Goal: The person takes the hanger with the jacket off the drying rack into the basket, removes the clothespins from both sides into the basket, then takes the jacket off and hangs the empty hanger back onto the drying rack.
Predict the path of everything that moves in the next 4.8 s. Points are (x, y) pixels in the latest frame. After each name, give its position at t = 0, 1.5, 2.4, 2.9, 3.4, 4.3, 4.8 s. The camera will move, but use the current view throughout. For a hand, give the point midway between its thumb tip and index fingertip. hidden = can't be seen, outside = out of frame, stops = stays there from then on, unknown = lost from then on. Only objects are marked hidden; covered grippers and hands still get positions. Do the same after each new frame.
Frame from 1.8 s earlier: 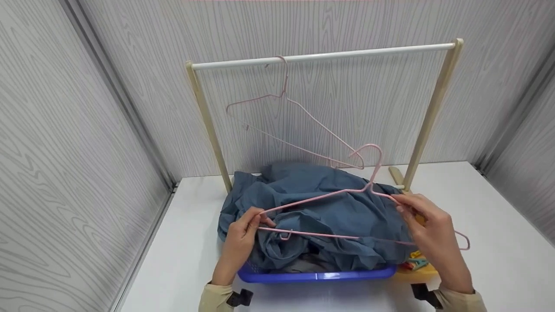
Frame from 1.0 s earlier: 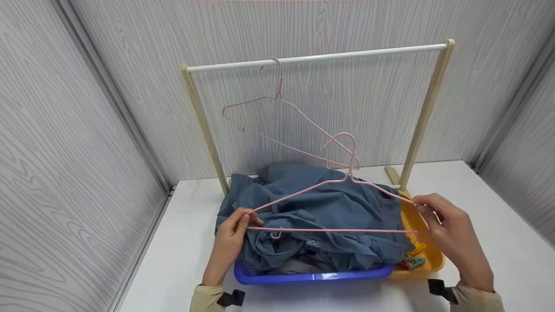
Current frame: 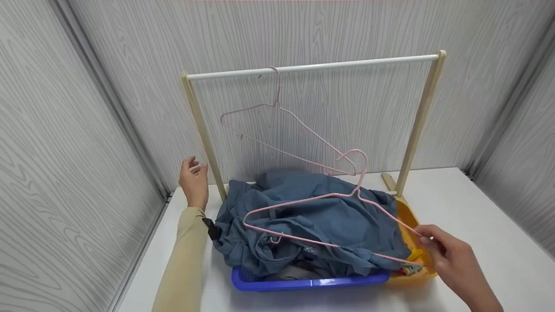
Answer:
pink wire hanger: (347, 217) (360, 114) (349, 122) stops
left hand: (199, 156) (207, 151) (208, 157) (230, 196) (263, 230) (294, 239) (304, 239)
right hand: (414, 232) (406, 130) (398, 139) (380, 187) (348, 235) (332, 238) (318, 236)

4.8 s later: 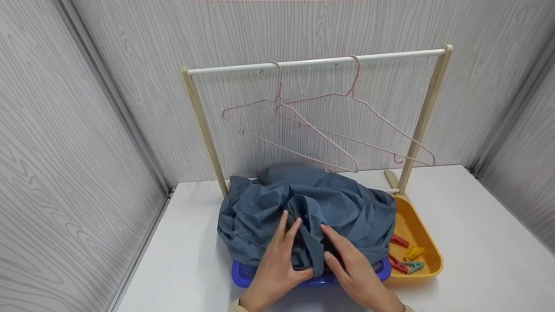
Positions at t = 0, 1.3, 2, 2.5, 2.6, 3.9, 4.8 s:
left hand: (305, 236) (294, 252) (226, 213) (230, 211) (235, 210) (256, 213) (264, 216)
right hand: (319, 234) (323, 238) (389, 208) (369, 203) (362, 203) (350, 211) (345, 214)

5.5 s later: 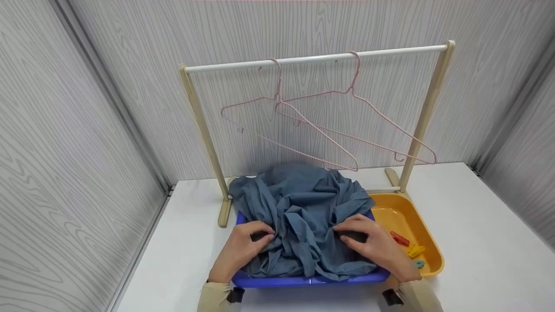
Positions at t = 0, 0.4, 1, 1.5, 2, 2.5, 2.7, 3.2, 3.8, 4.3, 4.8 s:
left hand: (271, 231) (246, 212) (243, 188) (256, 182) (256, 193) (249, 193) (249, 193) (248, 194) (250, 189) (254, 196) (274, 230)
right hand: (334, 229) (358, 203) (350, 185) (333, 177) (329, 186) (336, 183) (337, 183) (340, 207) (344, 223) stops

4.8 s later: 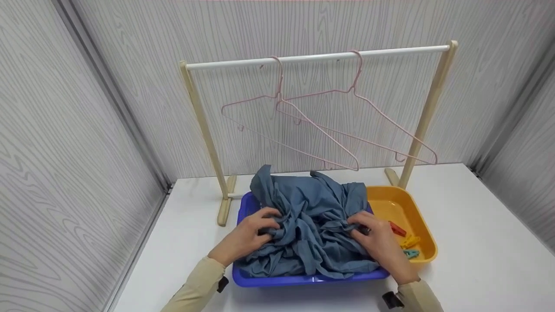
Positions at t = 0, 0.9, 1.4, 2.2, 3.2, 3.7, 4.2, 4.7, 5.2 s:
left hand: (274, 229) (274, 238) (273, 239) (273, 231) (262, 177) (269, 188) (269, 190) (268, 190) (275, 202)
right hand: (344, 224) (343, 233) (338, 240) (329, 242) (350, 185) (346, 182) (335, 182) (317, 199) (311, 205)

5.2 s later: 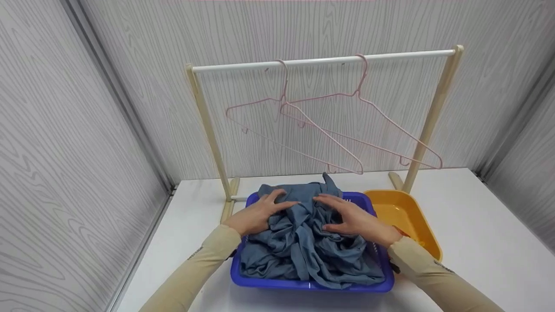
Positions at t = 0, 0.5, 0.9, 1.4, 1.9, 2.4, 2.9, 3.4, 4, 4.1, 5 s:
left hand: (278, 205) (281, 206) (295, 215) (294, 231) (293, 230) (271, 189) (276, 184) (272, 190) (266, 189) (268, 189) (262, 211)
right hand: (314, 209) (315, 213) (312, 215) (312, 231) (313, 229) (331, 195) (321, 193) (327, 189) (330, 196) (332, 196) (340, 213)

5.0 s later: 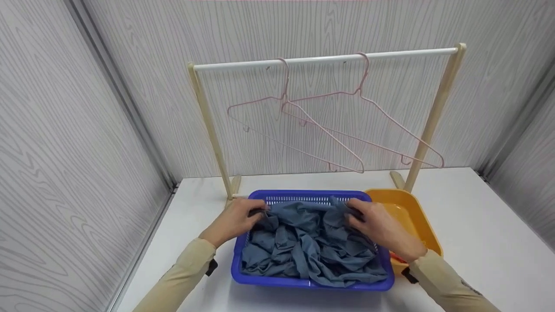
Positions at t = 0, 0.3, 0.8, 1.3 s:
left hand: (263, 209) (262, 223) (268, 232) (278, 240)
right hand: (341, 211) (339, 224) (336, 236) unknown

